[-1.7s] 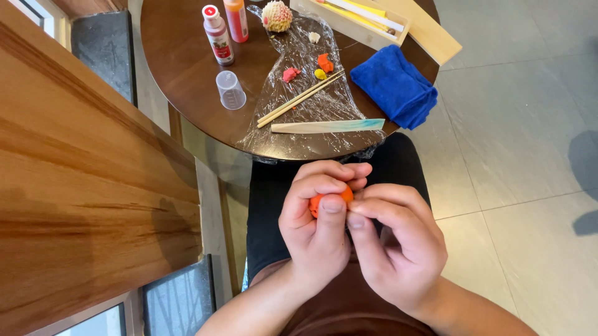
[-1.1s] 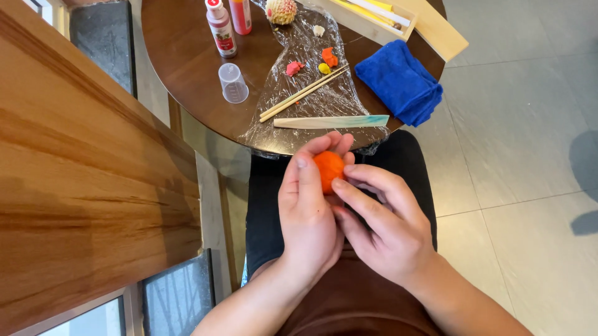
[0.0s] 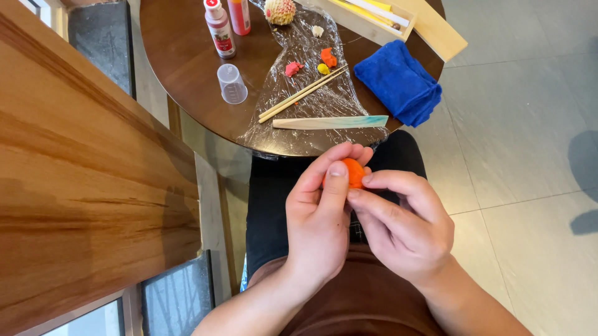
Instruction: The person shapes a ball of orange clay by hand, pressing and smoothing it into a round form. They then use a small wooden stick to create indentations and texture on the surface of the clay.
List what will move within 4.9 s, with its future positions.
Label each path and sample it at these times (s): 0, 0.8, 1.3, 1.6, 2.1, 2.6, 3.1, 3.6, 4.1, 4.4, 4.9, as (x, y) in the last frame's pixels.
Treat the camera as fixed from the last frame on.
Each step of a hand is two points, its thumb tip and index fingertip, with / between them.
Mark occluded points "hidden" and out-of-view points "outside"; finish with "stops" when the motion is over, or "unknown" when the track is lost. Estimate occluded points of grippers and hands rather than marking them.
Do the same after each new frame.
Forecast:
orange clay ball: (348, 175) (356, 175) (357, 177) (369, 184) (345, 174) (376, 199) (381, 212) (373, 197) (369, 200) (367, 200) (362, 186)
left hand: (338, 169)/(348, 147) (345, 189)/(342, 145) (344, 193)/(343, 143) (350, 207)/(333, 147) (348, 194)/(336, 143) (384, 224)/(382, 163) (387, 236)/(393, 176) (371, 222)/(381, 162) (375, 222)/(378, 177) (367, 220)/(372, 180) (355, 203)/(360, 159)
right hand: (355, 200)/(352, 191) (369, 202)/(371, 191) (375, 202)/(378, 191) (384, 207)/(396, 198) (383, 208)/(382, 199) (394, 216)/(388, 209) (399, 225)/(389, 221) (402, 209)/(408, 195) (395, 210)/(396, 206) (383, 217)/(384, 208) (385, 199)/(383, 192)

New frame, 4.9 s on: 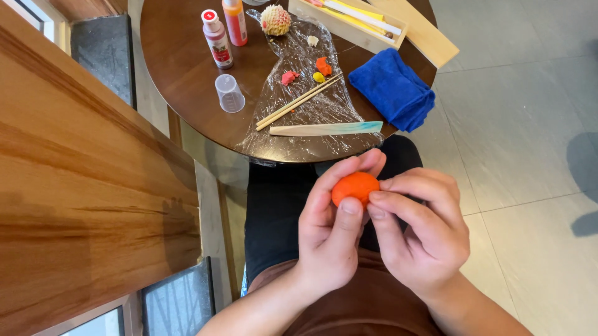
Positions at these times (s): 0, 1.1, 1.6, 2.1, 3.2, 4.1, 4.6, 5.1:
orange clay ball: (355, 190) (356, 187) (351, 187) (344, 185) (366, 194) (370, 188) (373, 215) (386, 231)
left hand: (349, 208)/(353, 164) (350, 180)/(362, 159) (342, 180)/(352, 160) (336, 180)/(345, 159) (366, 220)/(355, 158) (363, 210)/(361, 162) (377, 233)/(383, 195) (386, 255)/(393, 214)
right hand: (377, 203)/(376, 196) (374, 197)/(383, 188) (364, 203)/(361, 196) (348, 212)/(370, 183) (382, 222)/(383, 174) (374, 209)/(385, 175) (395, 224)/(392, 215) (407, 241)/(406, 236)

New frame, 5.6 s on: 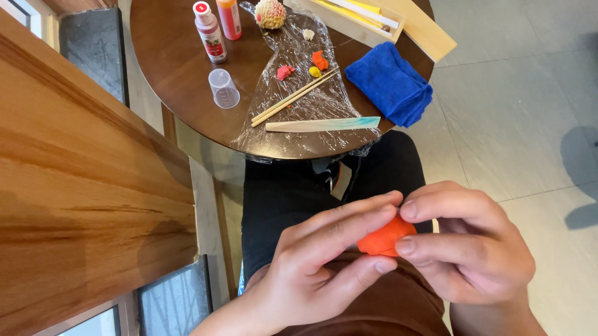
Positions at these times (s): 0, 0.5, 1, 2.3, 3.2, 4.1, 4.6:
orange clay ball: (387, 235) (382, 229) (371, 219) (362, 204) (359, 202) (358, 186) (343, 207)
left hand: (390, 265)/(389, 210) (386, 262)/(379, 209) (372, 251)/(363, 199) (359, 232)/(351, 179) (353, 227)/(349, 181) (327, 179)/(355, 163) (315, 172)/(358, 157)
right hand: (410, 253)/(405, 243) (403, 245)/(407, 237) (396, 243)/(409, 211) (381, 220)/(386, 214) (381, 211)/(389, 189) (346, 209)/(361, 166) (338, 231)/(345, 184)

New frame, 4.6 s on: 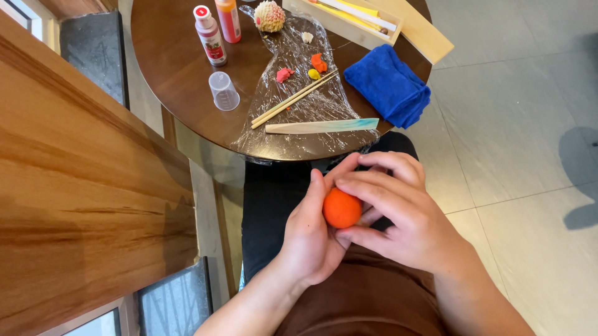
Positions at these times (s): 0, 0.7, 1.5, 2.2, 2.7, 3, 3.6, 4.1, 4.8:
orange clay ball: (342, 207) (345, 213) (347, 202) (347, 206) (345, 209) (349, 203) (357, 193) (341, 215) (337, 219)
left hand: (315, 173)/(357, 158) (315, 170)/(361, 168) (325, 177)/(364, 172) (320, 181)/(356, 167) (321, 173)/(357, 182) (305, 173)/(365, 170) (315, 173)/(357, 170) (319, 173)/(364, 161) (320, 174)/(357, 170)
right hand: (337, 231)/(344, 184) (338, 228)/(343, 193) (337, 218)/(343, 184) (337, 220)/(342, 181) (340, 233)/(338, 186) (344, 225)/(345, 180) (357, 218)/(354, 172) (333, 238)/(336, 197) (320, 251)/(331, 189)

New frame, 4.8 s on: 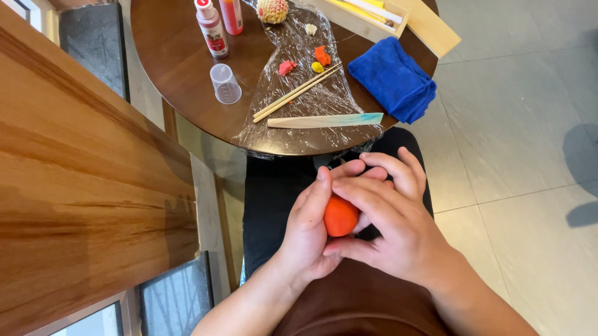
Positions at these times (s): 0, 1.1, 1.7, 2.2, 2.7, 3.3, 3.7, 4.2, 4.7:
orange clay ball: (340, 216) (330, 201) (307, 192) (293, 184) (306, 135) (328, 88) (328, 81) (311, 118) (305, 128)
left hand: (323, 170)/(361, 166) (315, 164)/(348, 171) (299, 169)/(311, 169) (284, 165)/(300, 160) (290, 119)/(322, 110) (297, 87)/(326, 78) (325, 93)/(324, 81) (306, 118)/(304, 109) (302, 128)/(299, 119)
right hand: (322, 248)/(334, 185) (323, 219)/(326, 193) (350, 179)/(334, 174) (354, 123)/(334, 112) (302, 145)/(294, 106) (319, 86)/(315, 44) (320, 94)/(317, 39) outside outside

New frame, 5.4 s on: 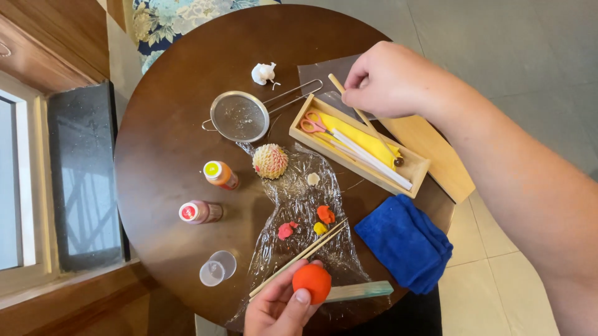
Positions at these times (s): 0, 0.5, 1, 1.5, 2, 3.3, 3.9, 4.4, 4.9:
orange clay ball: (311, 284) (336, 284) (342, 291) (343, 282) (340, 289) (340, 296) (343, 290) (345, 283) (348, 276)
wooden tool with dark ball tip: (365, 119) (380, 151) (374, 149) (367, 147) (361, 144) (341, 128) (343, 119) (341, 125) (341, 125)
white plastic sculpting tool: (372, 159) (375, 160) (363, 158) (358, 158) (372, 142) (365, 119) (367, 106) (359, 108) (359, 108)
left hand: (308, 292)/(305, 263) (332, 297)/(329, 266) (328, 300)/(336, 278) (335, 300)/(336, 265) (339, 298)/(334, 269) (332, 288)/(350, 287) unknown
right hand: (350, 94)/(351, 106) (346, 127)/(351, 132) (380, 148)/(370, 152) (362, 161)/(374, 162) (383, 145)/(387, 159) (369, 154)/(362, 157) (373, 154)/(377, 159) (347, 157)/(360, 157) (375, 143)/(375, 150)

